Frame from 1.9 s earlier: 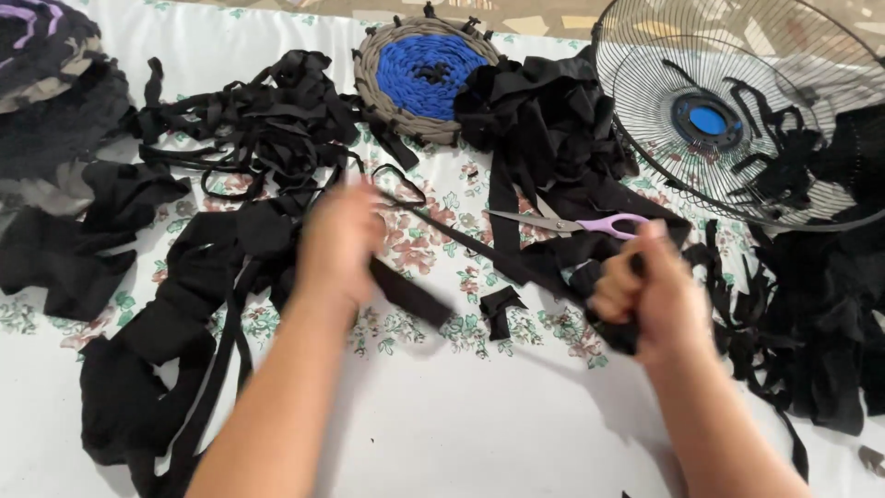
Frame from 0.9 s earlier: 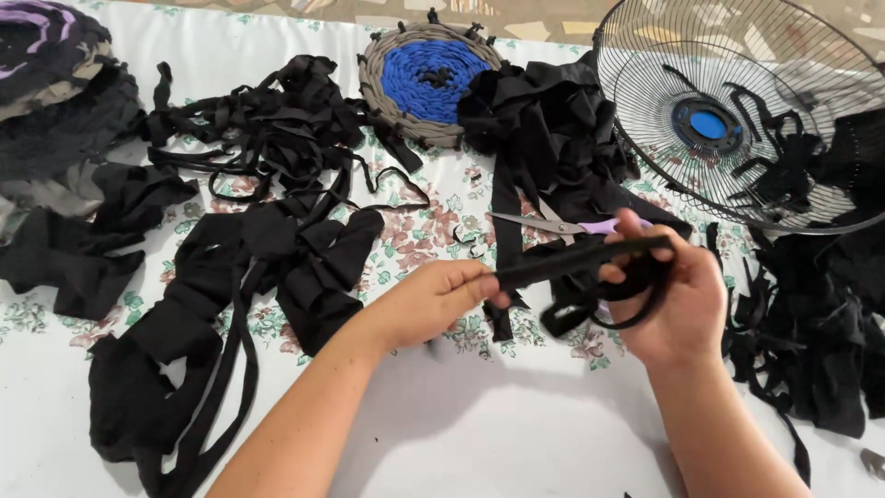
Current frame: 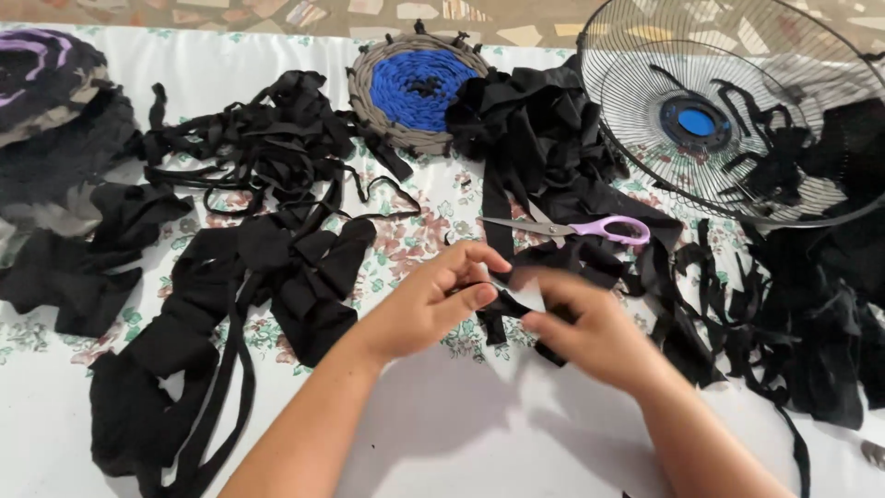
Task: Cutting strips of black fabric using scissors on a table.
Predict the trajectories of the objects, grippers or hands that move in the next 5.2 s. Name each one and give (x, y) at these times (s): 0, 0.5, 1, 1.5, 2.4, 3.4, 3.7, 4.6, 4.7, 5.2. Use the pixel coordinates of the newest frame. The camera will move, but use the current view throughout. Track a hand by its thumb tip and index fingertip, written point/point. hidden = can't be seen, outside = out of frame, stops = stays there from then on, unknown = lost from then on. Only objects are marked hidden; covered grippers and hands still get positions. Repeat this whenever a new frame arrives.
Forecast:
long narrow black fabric strip: (523, 304) (582, 322) (572, 298) (564, 306) (498, 249) (453, 248) (513, 292) (524, 299) (533, 337) (425, 290)
left hand: (494, 293)/(502, 274) (500, 290)/(498, 282) (464, 241)/(474, 271) (452, 242)/(432, 196) (451, 270)/(450, 202) (416, 219)/(406, 216) (504, 293)/(495, 278) (505, 311)/(500, 306) (517, 328)/(529, 316) (367, 229)/(369, 202)
right hand: (542, 311)/(538, 271) (622, 244)/(612, 266) (608, 249)/(601, 272) (602, 234)/(588, 228) (556, 278)/(542, 272) (615, 243)/(594, 265) (552, 302)/(544, 305) (561, 283)/(568, 240) (515, 328)/(513, 271) (525, 339)/(510, 328)

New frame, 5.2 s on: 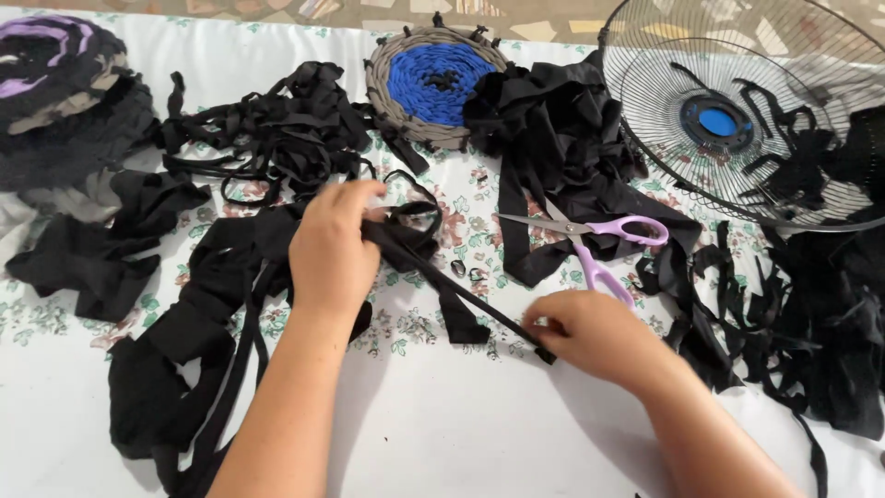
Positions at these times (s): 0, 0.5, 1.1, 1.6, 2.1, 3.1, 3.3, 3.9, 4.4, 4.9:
long narrow black fabric strip: (442, 281) (480, 333) (475, 373) (469, 339) (463, 338) (295, 315) stops
crumpled black fabric length: (335, 279) (335, 279) (349, 279) (502, 153) (524, 160) (524, 160) (524, 160) hidden hidden hidden
wide black fabric strip: hidden hidden hidden hidden hidden hidden hidden (539, 185) (469, 282) (572, 232)
left hand: (384, 219)/(387, 192) (498, 289)/(505, 282) (483, 347)/(537, 337) (511, 340)/(536, 323) (479, 331)/(482, 313) (469, 270)/(472, 268) (447, 256)/(441, 260) (469, 231)/(499, 236) (461, 252)/(456, 202) (454, 266)/(465, 261)
right hand: (539, 334)/(524, 324) (499, 356)/(503, 346) (390, 273)/(364, 262) (571, 156)/(572, 92) (529, 136)/(549, 92) (554, 197)/(562, 164) (560, 199)/(574, 168) (516, 236)/(522, 230) (496, 321)/(494, 316) (681, 221)/(681, 216)

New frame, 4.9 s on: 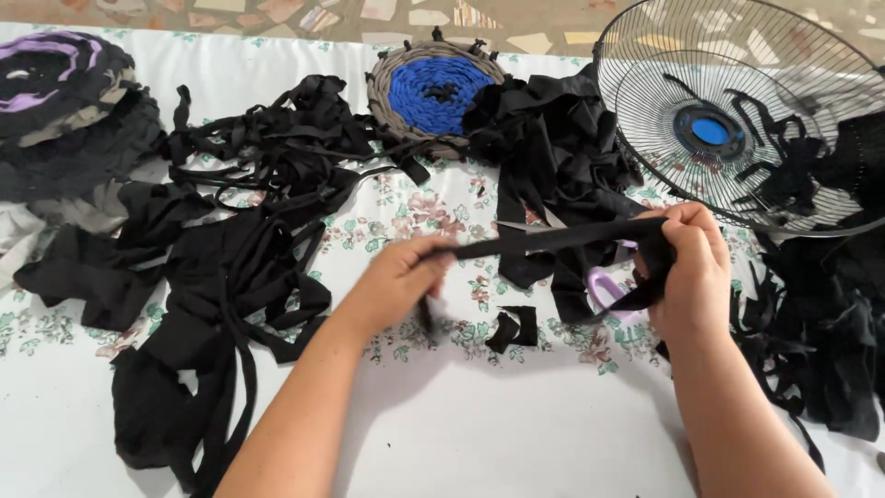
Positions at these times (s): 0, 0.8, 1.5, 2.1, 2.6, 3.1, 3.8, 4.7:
wide black fabric strip: (567, 238) (542, 262) (542, 304) (537, 277) (509, 288) (540, 256) (543, 248) (513, 279)
left hand: (452, 272)/(463, 267) (458, 276)/(463, 279) (517, 317)/(527, 299) (412, 222)/(416, 230) (510, 287)/(511, 238) (455, 266)/(463, 254) (436, 249)/(435, 233) (412, 244)/(425, 218)
right hand: (671, 227)/(671, 222) (623, 244)/(615, 251) (584, 281)/(579, 294) (626, 223)/(627, 252) (533, 285)/(527, 288) (639, 219)/(622, 241) (655, 211)/(629, 215) (607, 260)/(593, 234)

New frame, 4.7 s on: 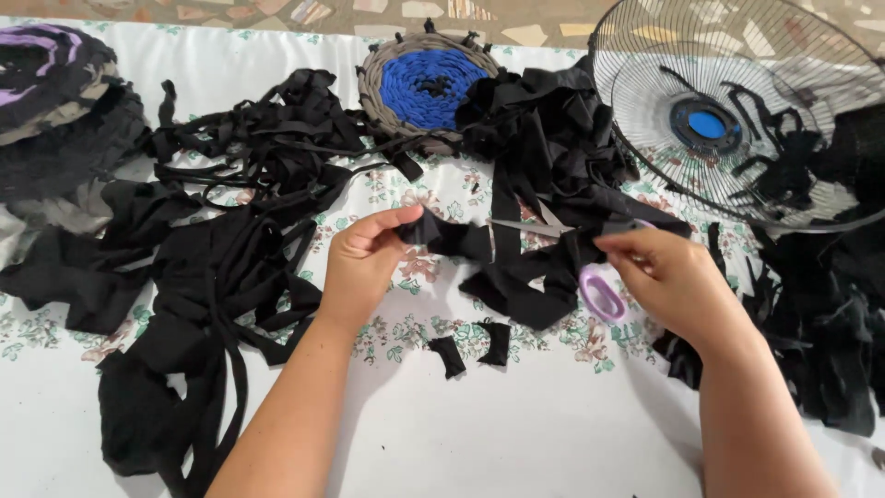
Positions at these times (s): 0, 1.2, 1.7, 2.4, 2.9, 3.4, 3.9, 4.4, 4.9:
purple-handled scissors: (570, 234) (570, 234) (581, 180) (480, 286) (468, 290) (471, 291) (476, 289) (483, 285) (480, 292)
wide black fabric strip: (512, 277) (484, 294) (475, 294) (436, 271) (421, 264) (424, 266) (437, 276) (426, 275) (419, 284)
left hand: (409, 241)/(422, 214) (417, 219)/(421, 223) (406, 223)/(379, 209) (417, 229)/(404, 177) (418, 226)/(395, 168) (425, 228)/(396, 167) (444, 240)/(414, 173) (433, 238)/(423, 182) (412, 221)/(391, 172)
right hand: (607, 257)/(594, 230) (609, 258)/(618, 249) (639, 223)/(593, 240) (499, 350)/(491, 327) (476, 352)/(481, 338) (478, 347)/(492, 343) (478, 341)/(492, 344) (490, 338)/(499, 339) (486, 341)/(498, 342)

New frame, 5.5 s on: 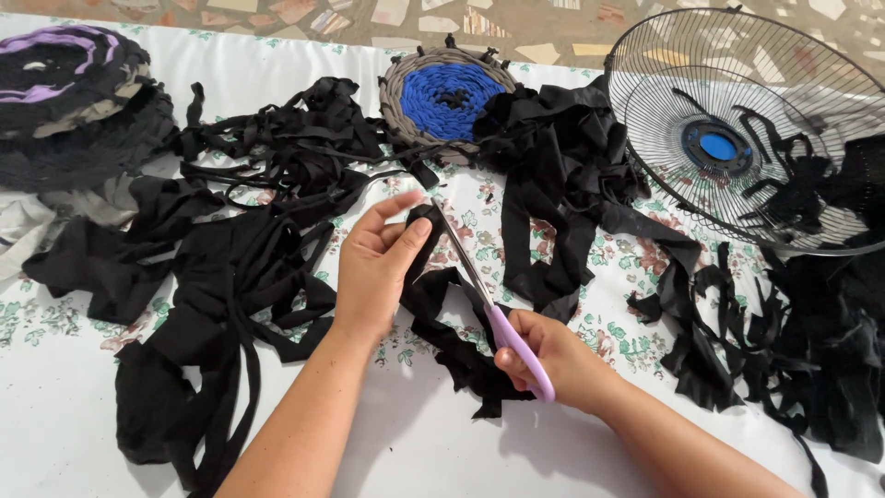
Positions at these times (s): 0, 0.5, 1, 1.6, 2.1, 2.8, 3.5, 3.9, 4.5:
purple-handled scissors: (488, 300) (503, 299) (516, 289) (578, 243) (562, 247) (576, 244) (505, 282) stops
wide black fabric strip: (433, 293) (434, 299) (436, 309) (513, 344) (515, 344) (519, 346) (477, 341) stops
left hand: (423, 226)/(414, 189) (430, 228)/(434, 227) (444, 241)/(452, 236) (509, 303)/(514, 268) (517, 299)/(516, 265) (512, 298)/(507, 275) (445, 242)/(424, 229) (454, 246)/(426, 237) (456, 247)/(424, 238)
right hand: (494, 353)/(508, 353) (514, 346)/(532, 346) (525, 337)/(539, 338) (540, 311)/(539, 290) (521, 308)/(532, 280) (528, 306)/(536, 287) (518, 339)/(538, 299) (509, 336)/(536, 306) (507, 334)/(539, 312)

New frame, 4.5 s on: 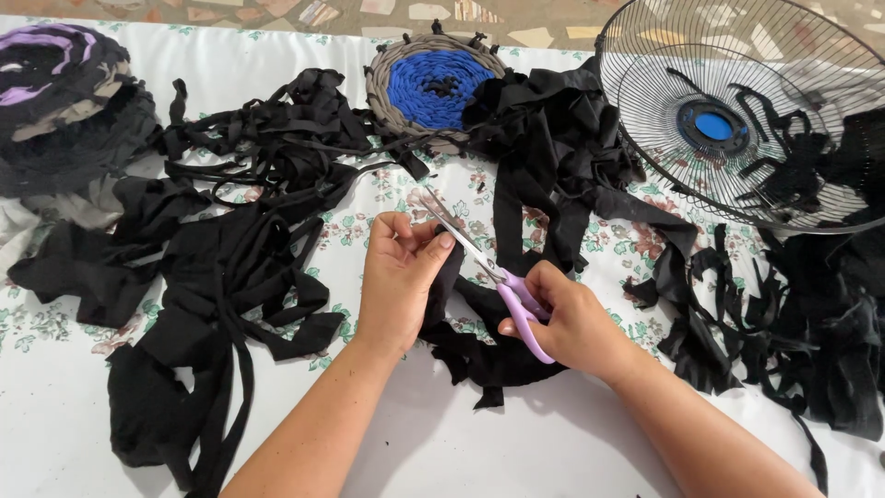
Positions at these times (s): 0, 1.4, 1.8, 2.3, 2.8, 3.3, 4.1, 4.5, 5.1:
purple-handled scissors: (498, 277) (575, 218) (575, 218) (575, 218) (575, 218) (575, 218) (575, 218) (575, 218) (578, 236)
wide black fabric strip: (467, 336) (419, 315) (457, 266) (483, 269) (500, 265) (507, 264) (453, 274) (430, 254) (361, 226)
left hand: (445, 240)/(411, 233) (418, 239)/(420, 223) (421, 235)/(416, 232) (430, 239)/(435, 223) (490, 272)/(491, 268) (492, 283)/(492, 269) (426, 233)/(426, 227) (422, 230)/(416, 226) (404, 241)/(398, 216)
right hand: (500, 326)/(532, 304) (575, 274)/(567, 243) (492, 330)/(487, 315) (555, 256)/(557, 259) (554, 261)/(538, 262) (555, 258)/(537, 259) (496, 335)/(494, 278) (515, 386)/(509, 378) (566, 273)/(595, 213)

